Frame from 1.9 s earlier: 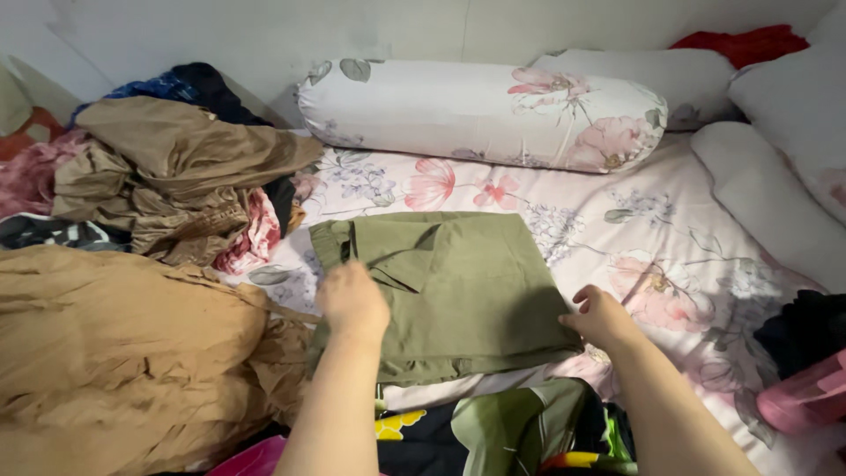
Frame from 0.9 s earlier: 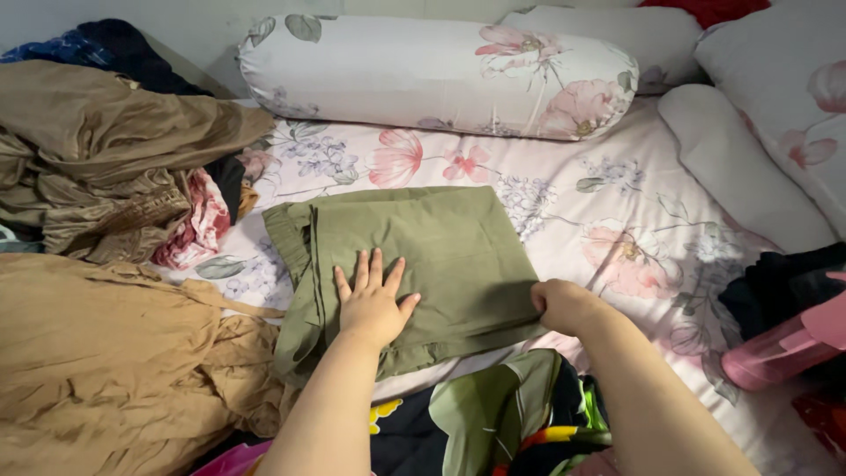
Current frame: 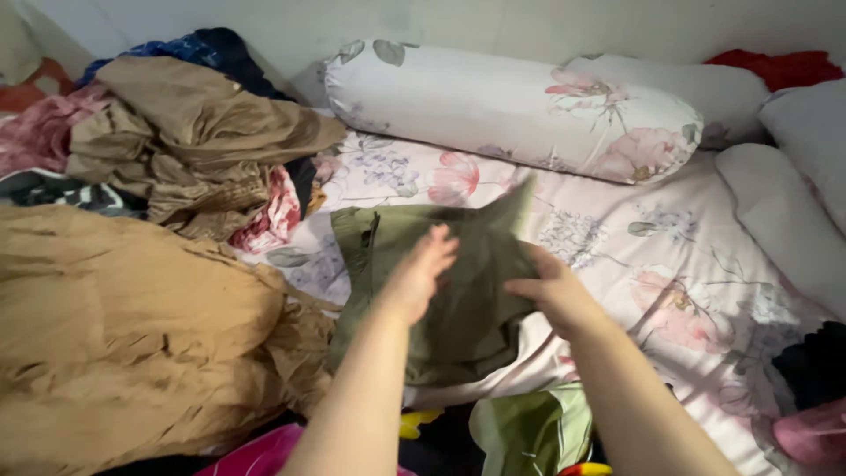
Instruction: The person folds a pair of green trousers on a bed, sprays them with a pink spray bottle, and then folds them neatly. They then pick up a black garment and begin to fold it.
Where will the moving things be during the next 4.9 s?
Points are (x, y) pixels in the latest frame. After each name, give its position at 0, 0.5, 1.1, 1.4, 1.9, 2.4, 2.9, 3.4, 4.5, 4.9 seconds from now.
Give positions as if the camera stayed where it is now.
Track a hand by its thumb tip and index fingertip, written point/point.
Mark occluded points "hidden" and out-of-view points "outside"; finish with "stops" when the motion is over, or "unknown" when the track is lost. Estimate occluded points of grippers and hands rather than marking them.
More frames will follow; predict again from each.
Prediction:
olive green trousers: (443, 288) (412, 279) (407, 286) (405, 282) (426, 278) (427, 290) (419, 292) (444, 328) (437, 328) (449, 326)
left hand: (436, 239)/(448, 230) (374, 276)/(370, 253) (333, 285)/(345, 262) (328, 356)/(363, 303) (373, 351)/(375, 315) (395, 317)/(390, 314) (386, 319)/(357, 311) (392, 387)/(412, 336) (393, 295)/(363, 294) (380, 293)/(377, 293)
right hand: (509, 292)/(504, 252) (408, 338)/(402, 313) (490, 334)/(471, 301) (475, 361)/(443, 321) (494, 299)/(486, 302) (486, 296)/(486, 303) (460, 362)/(446, 319) (500, 355)/(476, 338) (481, 293)/(482, 279) (394, 351)/(396, 296)

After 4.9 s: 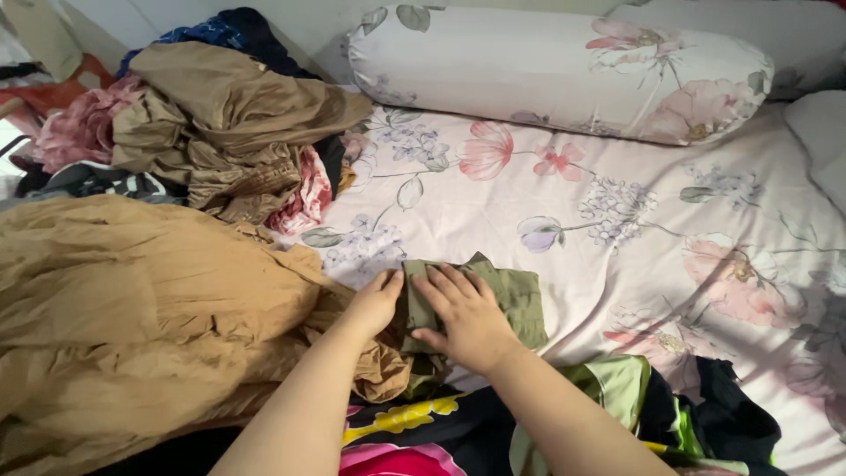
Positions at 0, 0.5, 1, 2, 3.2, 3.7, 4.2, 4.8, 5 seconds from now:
olive green trousers: (473, 307) (477, 317) (503, 267) (470, 283) (441, 260) (449, 265) (449, 260) (443, 266) (443, 266)
left hand: (402, 274)/(399, 274) (447, 317)/(425, 262) (428, 276)/(403, 246) (408, 287)/(416, 278) (414, 296)/(395, 260) (433, 304)/(418, 261) (472, 292)/(445, 237) (439, 235)/(422, 194) (437, 229)/(406, 188)
right hand: (417, 333)/(418, 277) (474, 336)/(477, 240) (518, 245)/(525, 240) (503, 277)/(514, 273) (459, 294)/(467, 248) (439, 321)/(457, 271) (472, 262)/(483, 226) (448, 228)/(446, 197) (459, 199)/(471, 170)

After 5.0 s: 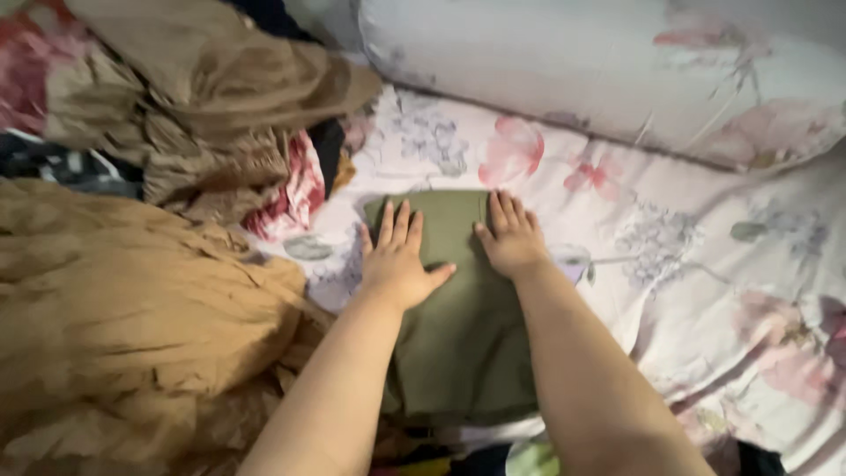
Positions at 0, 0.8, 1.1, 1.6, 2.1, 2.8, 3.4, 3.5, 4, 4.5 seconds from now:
olive green trousers: (456, 304) (456, 304) (456, 304) (447, 334) (456, 327) (465, 345) (465, 344) (467, 348) (473, 353) (476, 353)
left hand: (447, 274)/(414, 219) (449, 353)/(435, 285) (398, 403)/(422, 357) (386, 469)/(413, 423) (433, 459)/(424, 408) (421, 399)/(409, 367) (418, 374)/(397, 363) (425, 381)/(407, 365) (438, 400)/(454, 399) (442, 430)/(454, 403)
right hand: (474, 232)/(489, 198) (497, 428)/(488, 333) (517, 417)/(524, 343) (521, 464)/(484, 402) (547, 412)/(528, 384) (555, 358)/(549, 359) (478, 420)/(473, 370) (470, 419)/(465, 368) outside/(444, 467) outside/(434, 464)

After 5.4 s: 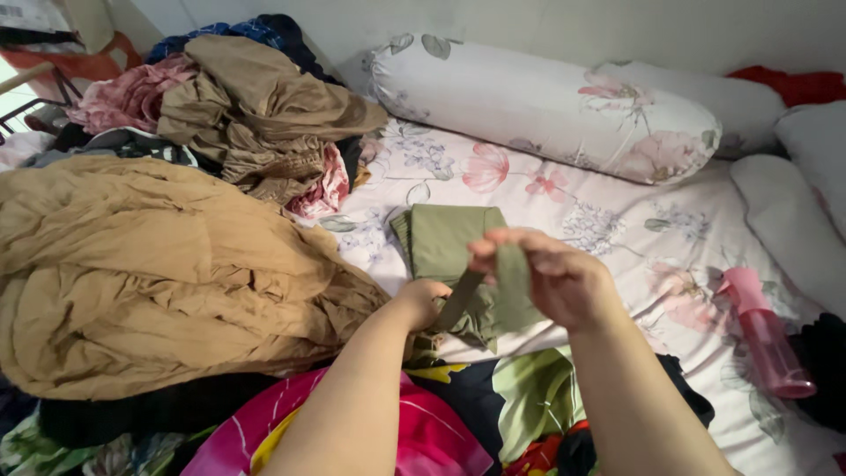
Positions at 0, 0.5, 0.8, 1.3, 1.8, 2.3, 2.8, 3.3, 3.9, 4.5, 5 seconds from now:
olive green trousers: (456, 275) (466, 272) (462, 273) (467, 276) (465, 274) (462, 271) (463, 275) (465, 270) (457, 268) (479, 311) (473, 292)
left hand: (445, 309)/(453, 301) (445, 294)/(436, 267) (443, 296)/(428, 258) (454, 318)/(448, 296) (460, 329)/(447, 307) (463, 310)/(455, 292) (448, 292)/(426, 277) (463, 335)/(483, 294) (441, 324)/(455, 300) (441, 303)/(428, 273) (431, 273)/(413, 272)
right hand: (539, 268)/(493, 244) (461, 180)/(454, 179) (458, 172)/(448, 185) (473, 174)/(462, 183) (465, 255)/(458, 234) (486, 263)/(452, 282) (520, 297)/(518, 284) (509, 295)/(516, 284) (504, 330)/(485, 306) (526, 299)/(522, 278) (514, 264)/(527, 248)

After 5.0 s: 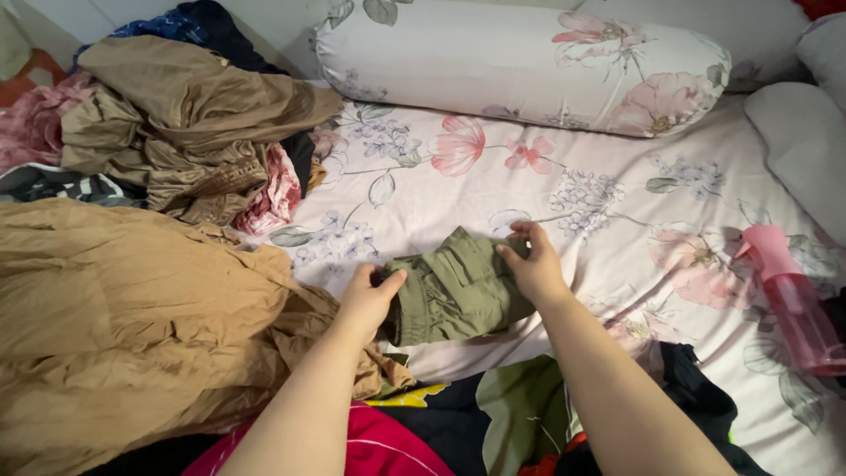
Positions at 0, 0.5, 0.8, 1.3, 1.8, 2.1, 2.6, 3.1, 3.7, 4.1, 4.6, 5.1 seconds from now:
olive green trousers: (456, 288) (454, 295) (450, 298) (441, 318) (470, 332) (505, 331) outside outside outside outside hidden hidden
khaki brown garment: (192, 126) (192, 126) (192, 126) (192, 126) (192, 126) (192, 126) (192, 126) (192, 126) (192, 126) (192, 126) (192, 126) (208, 105)
left hand: (404, 275)/(387, 274) (447, 301)/(432, 251) (435, 312)/(410, 265) (419, 297)/(378, 261) (427, 304)/(403, 275) (473, 315)/(446, 251) (835, 333)/(804, 265) outside outside (723, 304)/(716, 279) (414, 201)/(403, 185) (264, 177)/(246, 132)
right hand: (500, 250)/(513, 231) (486, 251)/(490, 231) (434, 297)/(429, 258) (458, 285)/(455, 257) (475, 322)/(461, 283) (513, 331)/(501, 300) outside outside outside (815, 300)/(824, 287) (448, 246)/(445, 213) (384, 279)/(388, 243)

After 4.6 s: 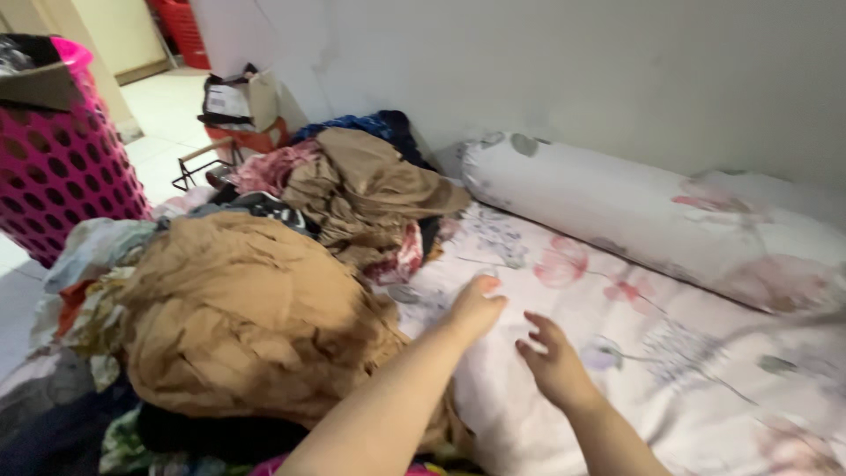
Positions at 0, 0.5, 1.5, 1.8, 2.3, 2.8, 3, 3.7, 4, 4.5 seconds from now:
black garment: (428, 234) (428, 234) (428, 234) (428, 234) (367, 205) (406, 234) (377, 227) (737, 306) outside (751, 463)
khaki brown garment: (368, 192) (378, 185) (408, 291) (428, 298) (418, 298) (413, 318) (408, 320) (455, 424) stops
pink patterned garment: (275, 168) (275, 168) (275, 168) (275, 168) (275, 168) (382, 202) (385, 189) (488, 398) (611, 385) (434, 262)
left hand: (504, 301)/(498, 285) (391, 243)/(392, 208) (422, 244)/(420, 228) (403, 238)/(369, 204) (363, 238)/(359, 232) (406, 257)/(399, 258) (344, 207)/(347, 212) (467, 336)/(469, 271) (519, 270)/(530, 245) (435, 297)/(405, 269)
right hand: (523, 350)/(529, 321) (456, 360)/(469, 329) (419, 363)/(420, 341) (417, 358)/(422, 339) (418, 366)/(426, 345) (410, 354)/(410, 332) (400, 362)/(404, 336) (683, 242)/(639, 223) outside (714, 439)/(767, 453)

